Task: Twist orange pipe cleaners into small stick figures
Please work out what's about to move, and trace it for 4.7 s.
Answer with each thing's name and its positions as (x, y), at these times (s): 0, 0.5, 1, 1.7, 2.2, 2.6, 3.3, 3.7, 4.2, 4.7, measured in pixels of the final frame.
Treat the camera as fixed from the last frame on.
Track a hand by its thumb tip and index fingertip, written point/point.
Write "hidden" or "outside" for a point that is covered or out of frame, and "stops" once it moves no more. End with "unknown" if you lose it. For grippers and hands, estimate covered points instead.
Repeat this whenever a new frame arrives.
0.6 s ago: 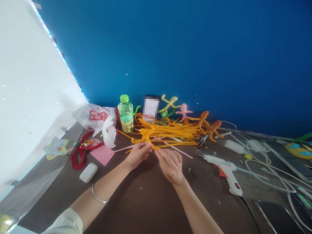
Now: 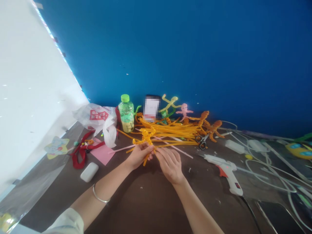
right hand: (159, 156)/(155, 152) (159, 155)/(155, 150) (159, 148)/(161, 158) (160, 154)/(155, 150) (158, 153)/(156, 151) (159, 156)/(154, 152) (160, 149)/(160, 157) (161, 151)/(162, 153) (160, 154)/(154, 151) (159, 151)/(155, 149)

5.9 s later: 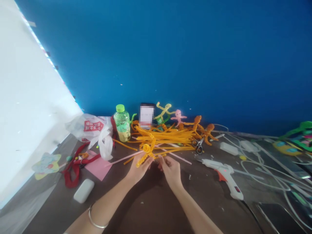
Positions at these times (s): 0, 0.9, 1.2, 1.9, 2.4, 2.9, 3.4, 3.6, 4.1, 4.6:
orange pipe cleaner stick figure: (148, 152) (143, 146) stops
left hand: (153, 157)/(153, 161) (147, 150)/(148, 154) (148, 152)/(151, 155) (146, 151)/(148, 152) (146, 150)/(149, 152) (146, 151)/(148, 152) (146, 151)/(148, 152) (146, 150)/(147, 152) (146, 151)/(148, 152) (145, 149)/(146, 149)
right hand: (159, 156)/(160, 166) (158, 164)/(155, 162) (160, 157)/(159, 164) (159, 162)/(156, 157) (158, 158)/(158, 165) (160, 158)/(158, 156) (161, 161)/(156, 157) (160, 162)/(155, 157) (157, 159)/(157, 168) (159, 157)/(158, 158)

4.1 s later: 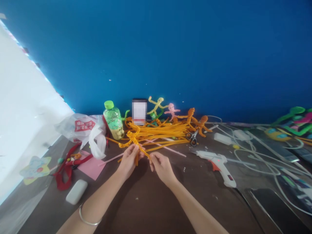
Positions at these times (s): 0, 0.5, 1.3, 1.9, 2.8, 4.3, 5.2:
orange pipe cleaner stick figure: (136, 142) (135, 141) (136, 142) (135, 143) (134, 142) (143, 149) (134, 145)
left hand: (139, 146)/(141, 147) (138, 145)/(140, 145) (141, 148)/(142, 146) (142, 148)/(142, 146) (139, 146)/(141, 145) (145, 155)/(149, 158) (138, 148)/(138, 143)
right hand: (150, 153)/(151, 163) (152, 152)/(151, 153) (151, 151)/(151, 154) (152, 153)/(153, 154) (149, 158)/(148, 159) (158, 148)/(158, 152) (153, 153)/(149, 153)

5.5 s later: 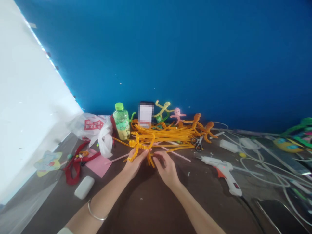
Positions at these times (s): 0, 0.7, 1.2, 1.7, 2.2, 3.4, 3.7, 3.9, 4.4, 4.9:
orange pipe cleaner stick figure: (143, 148) (148, 155) (147, 153) (145, 153) (146, 152) (148, 161) (147, 160) (146, 159) (145, 157) (144, 156)
left hand: (147, 150)/(148, 147) (154, 160)/(153, 149) (151, 154)/(151, 151) (150, 153)/(149, 149) (145, 149)/(149, 150) (153, 162)/(153, 156) unknown
right hand: (155, 158)/(154, 154) (161, 154)/(159, 153) (160, 158)/(156, 154) (160, 158)/(154, 155) (160, 163)/(154, 157) (159, 157)/(160, 164) (157, 155)/(158, 162) (158, 158)/(158, 155) (158, 158)/(155, 157) (158, 156)/(156, 154)

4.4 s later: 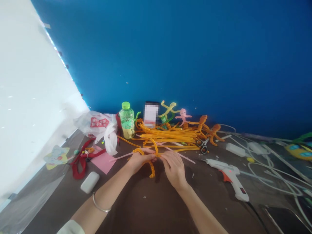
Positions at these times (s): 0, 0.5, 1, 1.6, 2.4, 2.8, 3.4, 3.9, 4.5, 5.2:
right hand: (163, 158)/(160, 156) (163, 156)/(161, 154) (163, 160)/(158, 154) (164, 154)/(163, 162) (166, 157)/(162, 153) (164, 156)/(161, 152) (162, 159)/(159, 156) (163, 162)/(159, 156) (165, 155)/(162, 159) (165, 155)/(165, 156)

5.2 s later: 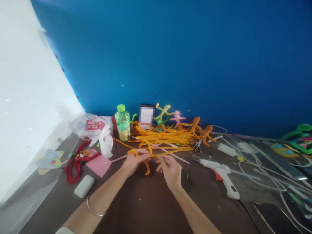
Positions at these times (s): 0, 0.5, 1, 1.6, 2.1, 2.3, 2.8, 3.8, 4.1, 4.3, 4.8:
right hand: (160, 156)/(160, 157) (160, 158)/(156, 154) (161, 157)/(159, 154) (158, 160)/(156, 157) (159, 164)/(153, 159) (159, 162)/(155, 160) (161, 154)/(161, 162) (160, 159)/(157, 155) (162, 155)/(163, 163) (162, 155)/(163, 160) (160, 160)/(160, 157)

